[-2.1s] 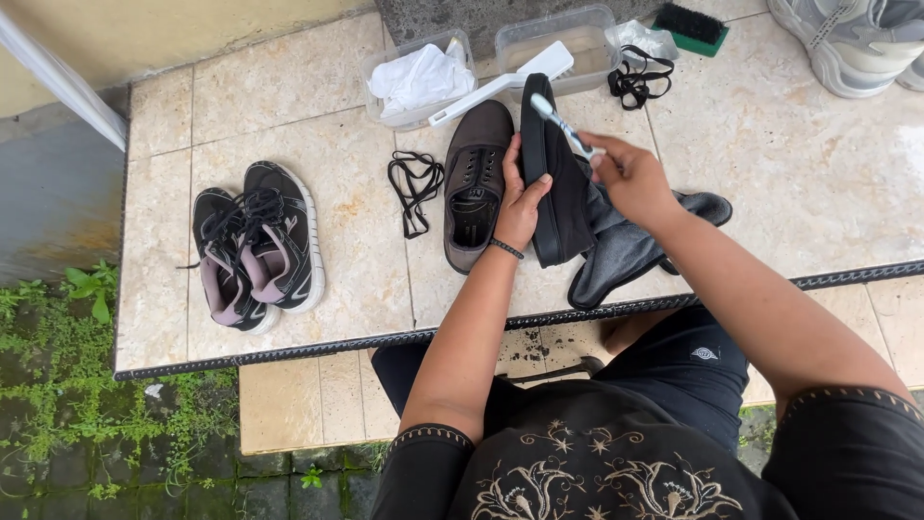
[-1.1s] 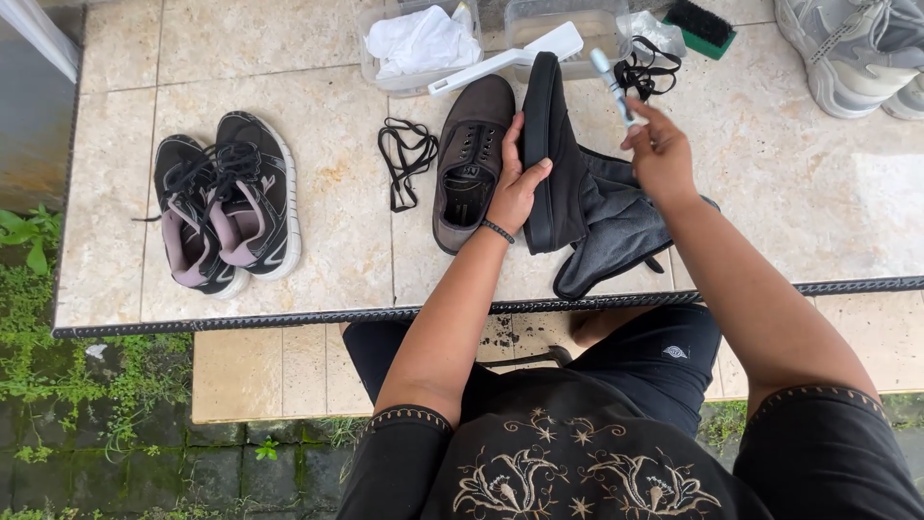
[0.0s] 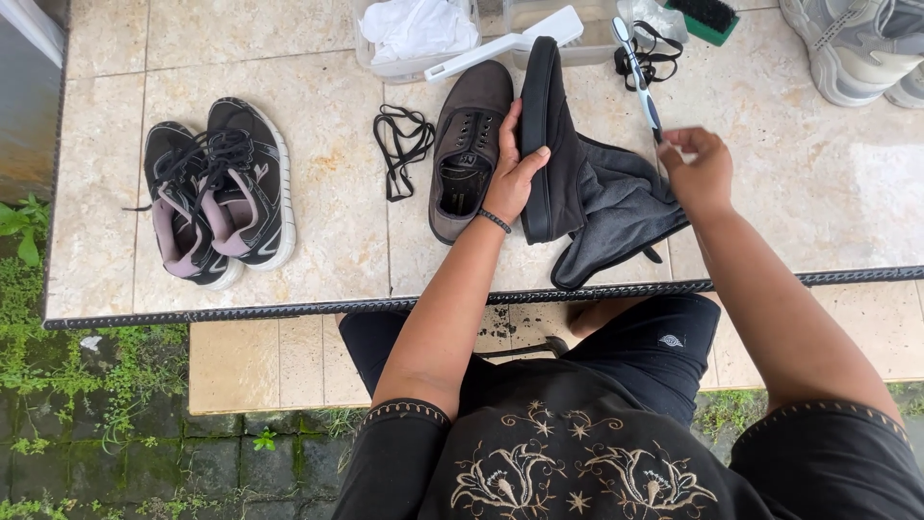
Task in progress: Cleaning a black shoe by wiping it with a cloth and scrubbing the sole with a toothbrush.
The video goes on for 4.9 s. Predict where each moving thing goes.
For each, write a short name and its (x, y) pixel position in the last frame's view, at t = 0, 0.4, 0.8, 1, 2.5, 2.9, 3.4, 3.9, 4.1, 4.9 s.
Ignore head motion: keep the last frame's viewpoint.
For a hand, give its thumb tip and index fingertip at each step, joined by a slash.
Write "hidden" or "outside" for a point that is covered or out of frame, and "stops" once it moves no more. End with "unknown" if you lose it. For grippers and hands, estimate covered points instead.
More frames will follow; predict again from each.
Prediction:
black canvas shoe: (552, 144) (553, 144) (554, 133) (554, 123) stops
grey and yellow cloth: (618, 214) (625, 209) (620, 164) (605, 149) (589, 159) (589, 159) stops
left hand: (549, 151)/(520, 101) (552, 151)/(520, 103) (565, 179)/(540, 121) (571, 190)/(563, 126) (564, 190)/(563, 128) stops
right hand: (659, 148)/(664, 140) (684, 186)/(690, 197) (674, 55)/(670, 59) (574, 42)/(585, 28) (585, 51)/(592, 58) (583, 54)/(591, 54) (579, 56)/(586, 43) (571, 59)/(579, 41) (572, 54)/(579, 54) (573, 62)/(589, 64)

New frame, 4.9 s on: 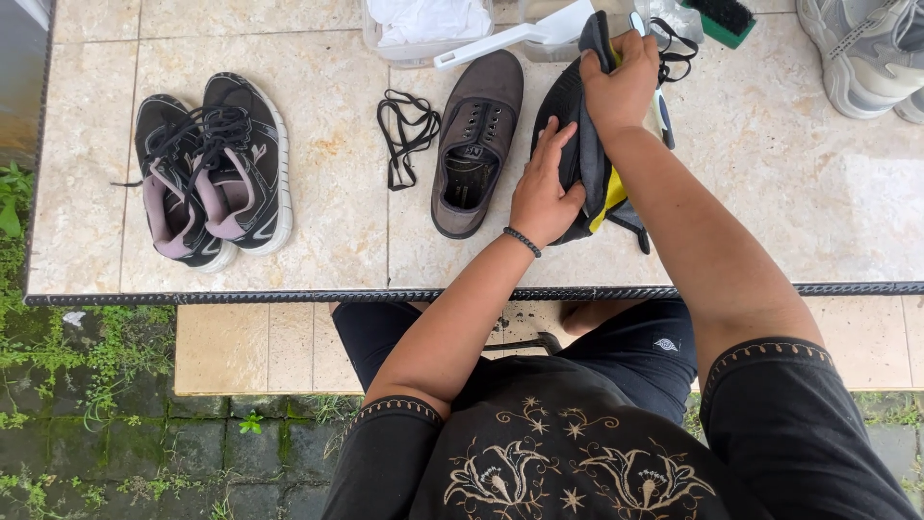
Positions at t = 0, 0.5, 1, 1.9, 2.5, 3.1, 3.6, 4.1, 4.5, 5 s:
black canvas shoe: (563, 116) (563, 111) (564, 111) (564, 116) (566, 114) (567, 113) (562, 138) (566, 125) (567, 137) (566, 129)
right hand: (592, 55)/(608, 58) (589, 49)/(600, 54) (586, 50)/(605, 56) (584, 52)/(604, 56) (585, 48)/(595, 39) (583, 62)/(594, 41) (581, 95)/(581, 63) (580, 58)/(589, 30) (579, 85)/(589, 52) (584, 76)/(580, 49)

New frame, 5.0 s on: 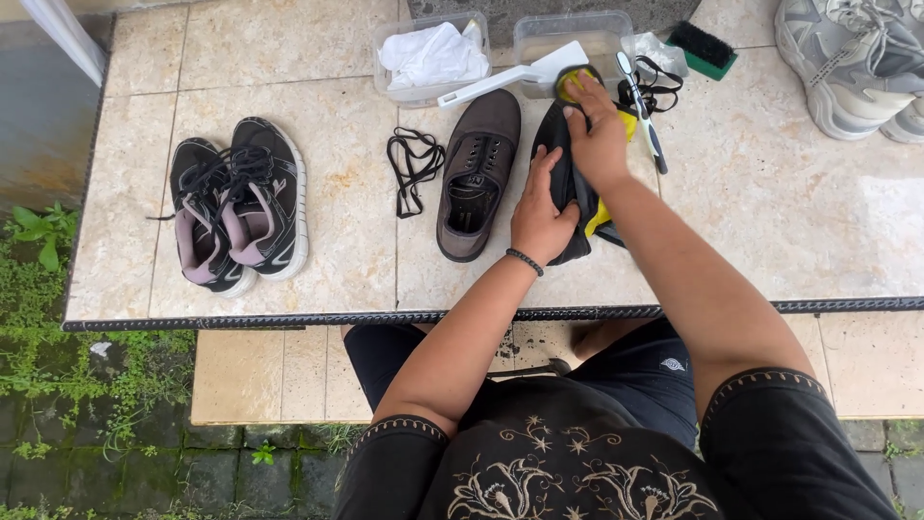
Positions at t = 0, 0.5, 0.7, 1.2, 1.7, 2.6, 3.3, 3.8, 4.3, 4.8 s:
black canvas shoe: (556, 156) (559, 176) (557, 172) (554, 175) (562, 162) (560, 162) (565, 127) (565, 169) (562, 165) (557, 163)
grey and yellow cloth: (583, 179) (584, 171) (589, 162) (586, 170) (598, 164) (593, 171) (583, 183) (593, 189) (595, 198) (588, 191)
left hand: (569, 207)/(560, 150) (568, 206)/(554, 154) (569, 207)/(556, 148) (569, 202)/(538, 151) (576, 205)/(548, 149) (575, 203)/(548, 146) (575, 196)/(542, 165) (580, 237)/(554, 172) (577, 239)/(553, 181) (574, 239)/(553, 192)
right hand: (572, 109)/(567, 85) (570, 151)/(553, 130) (578, 122)/(560, 102) (570, 147)/(547, 130) (597, 107)/(600, 78) (585, 136)/(585, 118) (558, 171)/(551, 159) (576, 163)/(589, 143) (582, 180)/(600, 177) (578, 177)/(578, 169)

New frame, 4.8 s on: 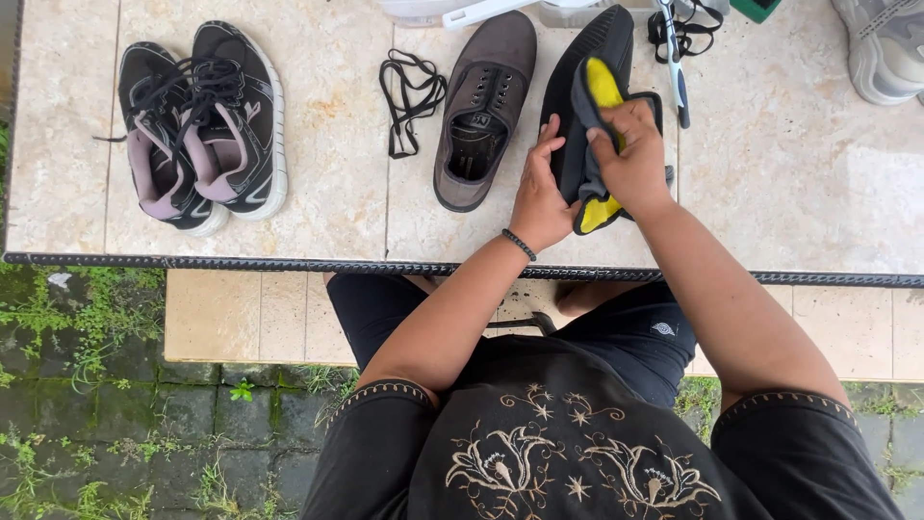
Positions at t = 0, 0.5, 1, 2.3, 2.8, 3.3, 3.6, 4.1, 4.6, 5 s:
black canvas shoe: (573, 110) (569, 112) (585, 101) (597, 113) (610, 125) (623, 133) (625, 131) (614, 125) (566, 126) (550, 135)
grey and yellow cloth: (603, 144) (599, 155) (592, 189) (607, 190) (609, 202) (618, 211) (619, 209) (603, 193) (658, 160) (607, 111)
left hand: (581, 197)/(565, 143) (587, 197)/(563, 136) (582, 200)/(557, 129) (564, 180)/(559, 133) (579, 186)/(574, 128) (583, 200)/(574, 134) (581, 187)/(575, 132) (581, 204)/(561, 142) (563, 183)/(529, 134) (548, 180)/(526, 133)
right hand: (594, 128)/(595, 119) (586, 129)/(591, 128) (577, 184)/(578, 173) (575, 212)/(568, 184) (574, 228)/(574, 212) (577, 240)/(578, 229) (578, 229)/(577, 220) (621, 209)/(626, 195) (717, 112)/(706, 102) (577, 134)/(559, 110)

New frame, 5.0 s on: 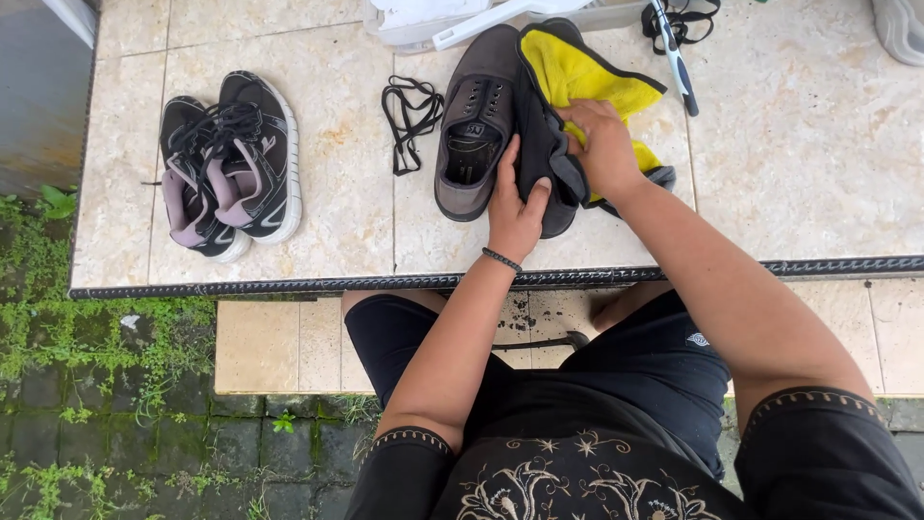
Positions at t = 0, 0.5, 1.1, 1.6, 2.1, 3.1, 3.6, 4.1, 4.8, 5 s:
black canvas shoe: (540, 136) (557, 150) (563, 140) (559, 140) (562, 140) (575, 132) (573, 135) (573, 116) (595, 126) (592, 113)
grey and yellow cloth: (599, 108) (613, 92) (630, 117) (611, 131) (609, 116) (600, 132) (607, 127) (607, 103) (641, 39) (633, 30)
left hand: (541, 181)/(516, 137) (554, 185)/(526, 139) (592, 221)/(534, 137) (592, 219)/(540, 140) (593, 214)/(537, 134) (559, 130)/(556, 126) (579, 79)/(581, 66) (564, 65)/(556, 59) (601, 33)/(599, 23) (579, 39)/(579, 11)
right hand: (572, 135)/(551, 113) (563, 82)/(591, 30) (658, 76)/(670, 64) (617, 101)/(610, 110) (598, 143)/(598, 130) (584, 102)/(590, 91) (608, 47)/(611, 76) (623, 33)/(626, 62) (640, 36)/(638, 59) (621, 10)/(625, 25)

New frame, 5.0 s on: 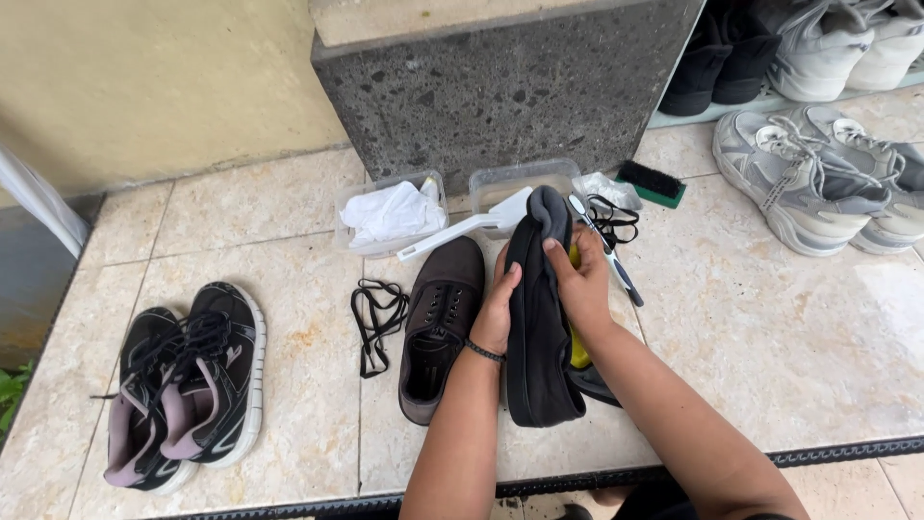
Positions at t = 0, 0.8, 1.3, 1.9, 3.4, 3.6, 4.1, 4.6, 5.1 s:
grey and yellow cloth: (563, 253) (557, 256) (559, 263) (593, 290) (590, 287) (588, 299) (592, 290) (596, 298) (592, 310)
left hand: (518, 262)/(517, 234) (511, 252)/(516, 223) (510, 252)/(517, 220) (541, 268)/(560, 241) (542, 268)/(542, 250) (553, 271)/(550, 252) (526, 259)/(530, 242) (528, 263)/(533, 243) (526, 269)/(541, 241)
right hand: (551, 239)/(556, 248) (545, 266)/(552, 262) (543, 282)/(546, 271) (566, 257)/(596, 213) (595, 234)/(595, 200) (567, 242)/(579, 233) (621, 224)/(592, 208) (629, 226)/(596, 242) (602, 229)/(580, 224)

